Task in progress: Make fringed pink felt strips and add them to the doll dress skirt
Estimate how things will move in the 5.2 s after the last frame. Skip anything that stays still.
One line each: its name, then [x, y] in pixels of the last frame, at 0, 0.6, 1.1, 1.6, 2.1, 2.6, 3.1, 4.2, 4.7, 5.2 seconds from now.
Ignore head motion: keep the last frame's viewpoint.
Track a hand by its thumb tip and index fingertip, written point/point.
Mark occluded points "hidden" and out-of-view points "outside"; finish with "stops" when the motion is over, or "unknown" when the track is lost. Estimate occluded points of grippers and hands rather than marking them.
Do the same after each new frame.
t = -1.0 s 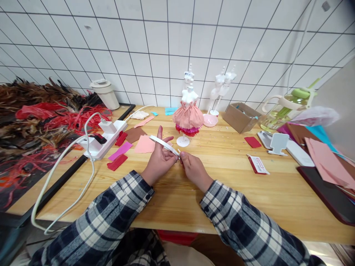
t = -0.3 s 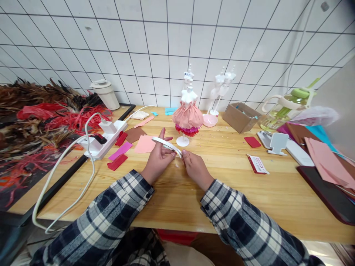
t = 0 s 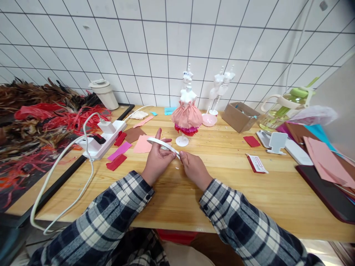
white double-sided tape roll: [161, 144] [162, 144] [163, 144] [162, 145] [160, 143] [157, 143] [164, 147] [164, 149] [167, 149] [162, 145]
small dark-handled scissors: [180, 157] [180, 158] [180, 158] [180, 158] [180, 157] [180, 156] [187, 151] [184, 152] [187, 154] [187, 154]
left hand: [178, 153]/[159, 129] [179, 156]/[160, 129] [179, 156]/[161, 129] [180, 156]/[162, 129] [175, 152]/[159, 127] [171, 149]/[155, 126] [178, 158]/[161, 128] [176, 157]/[163, 130] [173, 157]/[167, 132] [173, 152]/[162, 128]
right hand: [181, 153]/[179, 162] [181, 153]/[180, 164] [182, 152]/[181, 163] [181, 152]/[179, 164] [180, 153]/[179, 163] [183, 150]/[181, 162] [180, 153]/[179, 151] [176, 158]/[177, 158] stops

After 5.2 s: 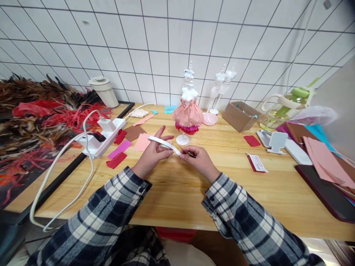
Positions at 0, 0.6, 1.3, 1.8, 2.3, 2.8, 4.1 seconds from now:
white double-sided tape roll: [163, 143] [161, 143] [161, 144] [158, 143] [150, 142] stops
small dark-handled scissors: [188, 153] [187, 152] [186, 155] [186, 155] [179, 156] [179, 156] [182, 155]
left hand: [173, 151]/[163, 126] [176, 151]/[158, 127] [179, 155]/[162, 128] [177, 152]/[159, 127] [172, 147]/[153, 124] [175, 150]/[159, 127] [173, 149]/[156, 126]
right hand: [179, 157]/[180, 155] [178, 157]/[179, 156] [177, 161]/[179, 155] [178, 154]/[181, 149] [180, 152]/[179, 165] [180, 152]/[180, 164] [182, 151]/[183, 162]

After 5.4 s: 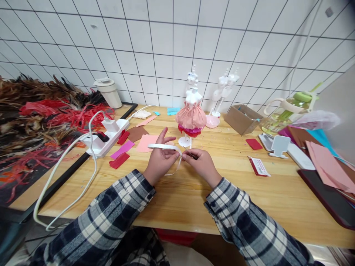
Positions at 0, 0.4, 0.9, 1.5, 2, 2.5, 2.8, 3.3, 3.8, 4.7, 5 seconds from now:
small dark-handled scissors: [190, 155] [191, 152] [196, 150] [183, 154] [183, 155] [183, 155] [183, 155] [182, 155] [182, 155] [186, 153] [203, 149]
left hand: [181, 154]/[167, 129] [181, 152]/[164, 128] [181, 154]/[166, 130] [178, 150]/[162, 129] [176, 150]/[160, 129] [174, 149]/[158, 130] [175, 149]/[158, 130] [177, 150]/[160, 131] [181, 152]/[161, 129] [179, 152]/[161, 130] [177, 152]/[158, 128]
right hand: [183, 156]/[181, 158] [185, 152]/[183, 152] [191, 149]/[189, 149] [186, 153]/[184, 162] [185, 153]/[183, 162] [185, 153]/[184, 162] [185, 153]/[184, 163] [184, 154]/[183, 162] [183, 154]/[182, 161] [187, 151]/[187, 157] [192, 147]/[193, 151]

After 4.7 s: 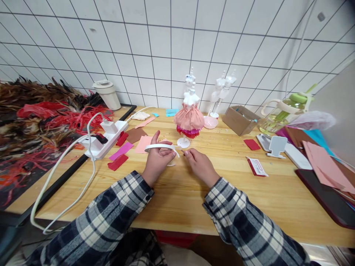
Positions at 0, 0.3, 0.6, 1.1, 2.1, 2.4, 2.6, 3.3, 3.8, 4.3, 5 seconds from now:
white double-sided tape roll: [160, 147] [158, 146] [166, 151] [167, 146] [163, 146] [163, 146] [165, 146] [160, 144] [163, 146] [164, 146] [158, 143]
small dark-handled scissors: [185, 154] [201, 150] [190, 156] [189, 158] [188, 157] [187, 157] [188, 157] [183, 157] [180, 157] [180, 157] [189, 152]
left hand: [177, 153]/[159, 131] [175, 153]/[157, 129] [183, 160]/[168, 132] [179, 153]/[178, 141] [180, 156]/[169, 134] [180, 157]/[169, 135] [181, 157]/[170, 135] [176, 152]/[163, 132] [180, 155]/[166, 133] [180, 155]/[165, 132] [175, 151]/[161, 130]
right hand: [186, 152]/[186, 158] [191, 148]/[192, 152] [181, 158]/[180, 157] [181, 160]/[181, 162] [180, 158]/[177, 156] [181, 158]/[178, 156] [182, 158]/[178, 156] [185, 153]/[184, 167] [182, 155]/[181, 164] [180, 155]/[179, 163] [189, 148]/[192, 157]

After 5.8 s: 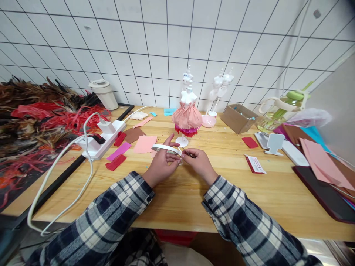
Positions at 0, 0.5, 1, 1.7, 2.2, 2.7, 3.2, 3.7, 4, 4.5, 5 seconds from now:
white double-sided tape roll: [166, 149] [165, 147] [164, 146] [163, 146] [164, 147] [164, 147] [164, 146] [155, 142] [159, 144] stops
small dark-handled scissors: [189, 154] [187, 155] [187, 155] [186, 157] [184, 158] [184, 159] [186, 155] [180, 157] stops
left hand: [182, 161]/[175, 136] [179, 153]/[174, 137] [179, 154]/[169, 134] [179, 155]/[167, 134] [177, 157]/[167, 135] [178, 158]/[169, 138] [177, 156]/[169, 140] [171, 149]/[159, 132] [174, 151]/[162, 134] [174, 152]/[159, 132] [174, 151]/[158, 132]
right hand: [181, 156]/[180, 157] [179, 156]/[179, 157] [179, 157]/[179, 156] [178, 160]/[178, 156] [179, 161]/[178, 148] [179, 161]/[177, 150] [183, 156]/[180, 148] [182, 154]/[180, 164] stops

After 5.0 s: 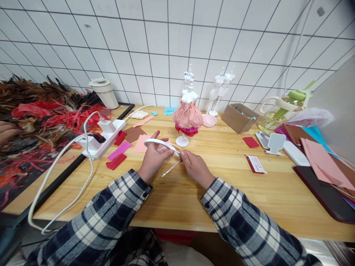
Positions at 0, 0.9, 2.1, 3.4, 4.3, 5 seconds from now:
white double-sided tape roll: [159, 143] [161, 144] [154, 140] [166, 148] [159, 143] [162, 144]
small dark-handled scissors: [180, 157] [180, 157] [196, 150] [187, 158] [193, 149] [183, 158]
left hand: [174, 151]/[159, 131] [177, 153]/[162, 132] [172, 148]/[154, 126] [181, 157]/[170, 133] [174, 150]/[160, 130] [176, 152]/[162, 132]
right hand: [181, 154]/[181, 162] [180, 154]/[180, 162] [193, 152]/[195, 156] [180, 159]/[180, 161] [186, 151]/[184, 147] [184, 152]/[184, 165]

